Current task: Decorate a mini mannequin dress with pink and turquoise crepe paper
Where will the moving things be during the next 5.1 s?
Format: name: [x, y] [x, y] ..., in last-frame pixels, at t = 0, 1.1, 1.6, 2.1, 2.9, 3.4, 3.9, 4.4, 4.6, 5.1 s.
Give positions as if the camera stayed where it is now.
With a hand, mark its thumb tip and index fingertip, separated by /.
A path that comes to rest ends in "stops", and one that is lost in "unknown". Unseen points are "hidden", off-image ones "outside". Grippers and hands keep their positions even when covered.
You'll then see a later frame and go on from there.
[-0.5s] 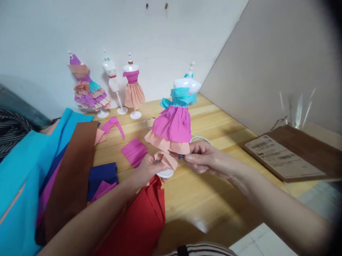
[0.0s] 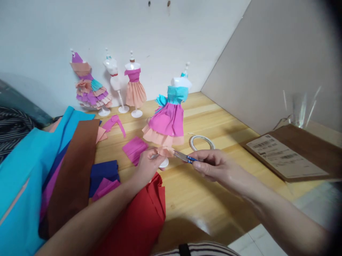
mini mannequin in turquoise and pink dress: [171, 117] [176, 119] [177, 120] [178, 120] [178, 121] [169, 116] stops
blue thread snips: [187, 158] [183, 158] [181, 160] [182, 160] [181, 159] [171, 165] [178, 156] [178, 154] [177, 154] [175, 156]
peach crepe paper strip: [166, 151] [161, 147] [163, 149] [164, 149] [164, 149] [160, 153] [160, 146] [161, 145] [161, 146] [161, 149]
left hand: [167, 155]/[168, 159] [154, 147]/[157, 148] [153, 149]/[157, 148] [154, 148]/[157, 150] [155, 147]/[158, 150] [153, 147]/[156, 151] stops
right hand: [191, 163]/[192, 170] [178, 156]/[177, 160] [177, 157]/[176, 161] [180, 155]/[176, 161] [180, 155]/[175, 161] [170, 168]/[175, 171] [174, 152]/[173, 157] [174, 149]/[172, 154] [174, 150]/[172, 155] [173, 156]/[175, 160]

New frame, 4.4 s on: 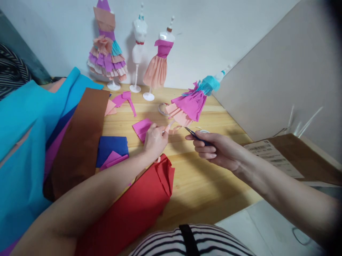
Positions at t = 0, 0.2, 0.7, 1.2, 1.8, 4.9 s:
mini mannequin in turquoise and pink dress: [193, 102] [194, 103] [194, 102] [192, 100] [191, 102] [208, 61]
left hand: [166, 129]/[166, 136] [167, 129]/[166, 136] [167, 129]/[166, 135] [167, 128]/[165, 137] [168, 127]/[166, 136] [177, 129]/[168, 142]
right hand: [193, 133]/[190, 138] [194, 134]/[191, 138] [193, 139]/[192, 144] [195, 137]/[192, 142] [191, 133]/[186, 137] [185, 82]/[184, 79]

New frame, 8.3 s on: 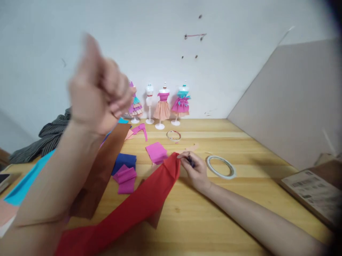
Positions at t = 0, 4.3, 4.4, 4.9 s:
blue thread snips: [190, 161] [193, 142] [198, 140] [200, 140]
peach crepe paper strip: [184, 149] [184, 147] [190, 148] [193, 144]
long red crepe paper sheet: [131, 210] [166, 213] stops
flat pink crepe paper square: [157, 152] [163, 153] [162, 152] [166, 153]
left hand: [110, 61]/[121, 101] [157, 152]/[159, 155] [153, 157]/[161, 159] [170, 147]/[172, 148]
right hand: [183, 159]/[179, 160] [184, 147]/[190, 153] [188, 146]/[190, 152] [194, 143]/[198, 146]

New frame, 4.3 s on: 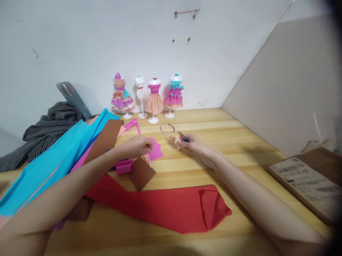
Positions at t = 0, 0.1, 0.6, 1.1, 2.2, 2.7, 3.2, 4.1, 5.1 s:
blue thread snips: [184, 137] [188, 135] [191, 134] [181, 140] [174, 146] [179, 134] [174, 129] [134, 102] [122, 109]
peach crepe paper strip: [175, 142] [181, 142] [185, 137] [179, 140] [170, 144] [174, 136] [170, 137] hidden hidden
flat pink crepe paper square: [155, 149] [154, 149] [159, 147] [170, 145] [168, 152] [148, 148] stops
left hand: [147, 150]/[150, 153] [144, 156]/[153, 157] [161, 144]/[163, 145] [174, 145]/[178, 136] [161, 146]/[160, 147] [144, 135]/[144, 136] [156, 133]/[156, 132] [132, 95]/[131, 101] unknown
right hand: [175, 143]/[181, 148] [179, 142]/[181, 148] [185, 137]/[189, 140] [177, 143]/[179, 145] [173, 146]/[170, 144] [175, 136]/[175, 138] [167, 134]/[168, 136] [161, 146]/[157, 147] outside/[261, 250]

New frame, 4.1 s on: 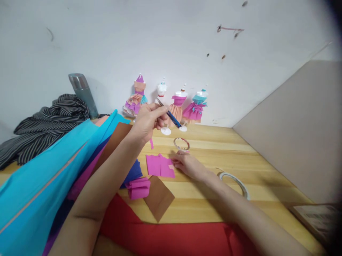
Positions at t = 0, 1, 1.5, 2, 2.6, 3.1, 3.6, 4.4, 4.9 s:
blue thread snips: [170, 115] [183, 134] [202, 162] [256, 194] [196, 166] [212, 183] [219, 182] stops
flat pink crepe paper square: [160, 166] [160, 166] [160, 166] [160, 166] [160, 166] [160, 166] [160, 166] [162, 155] [155, 154]
folded magenta crepe paper piece: [139, 188] [139, 188] [139, 188] [139, 188] [139, 188] [139, 188] [149, 187] [139, 180] [141, 178]
right hand: [177, 164]/[173, 164] outside unknown

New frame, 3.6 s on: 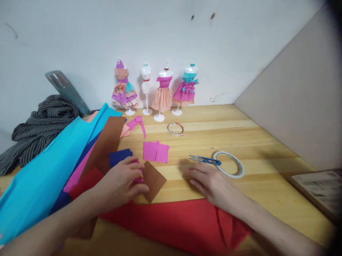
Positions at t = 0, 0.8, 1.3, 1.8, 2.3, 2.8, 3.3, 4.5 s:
blue thread snips: [206, 160] [206, 160] [206, 160] [206, 160] [206, 160] [206, 160] [206, 160] [199, 161]
long red crepe paper sheet: [163, 222] [163, 222] [163, 222] [163, 222] [163, 222] [163, 222] [178, 226] [171, 216]
flat pink crepe paper square: [156, 151] [150, 143] [141, 143] [137, 143] stops
folded magenta crepe paper piece: [138, 174] [130, 168] [129, 167] [127, 165] [125, 162] stops
small brown crepe paper piece: [153, 181] [153, 181] [153, 181] [148, 175] [169, 148] [172, 151] [144, 160] [144, 159]
left hand: [147, 187]/[143, 187] [133, 167]/[132, 169] unknown
right hand: [194, 177]/[187, 178] [156, 149]/[153, 150] [151, 147]/[143, 141] [158, 180]/[156, 183] [180, 145]/[178, 149] [176, 150]/[172, 148] [170, 172]/[159, 166] [206, 163]/[208, 168]

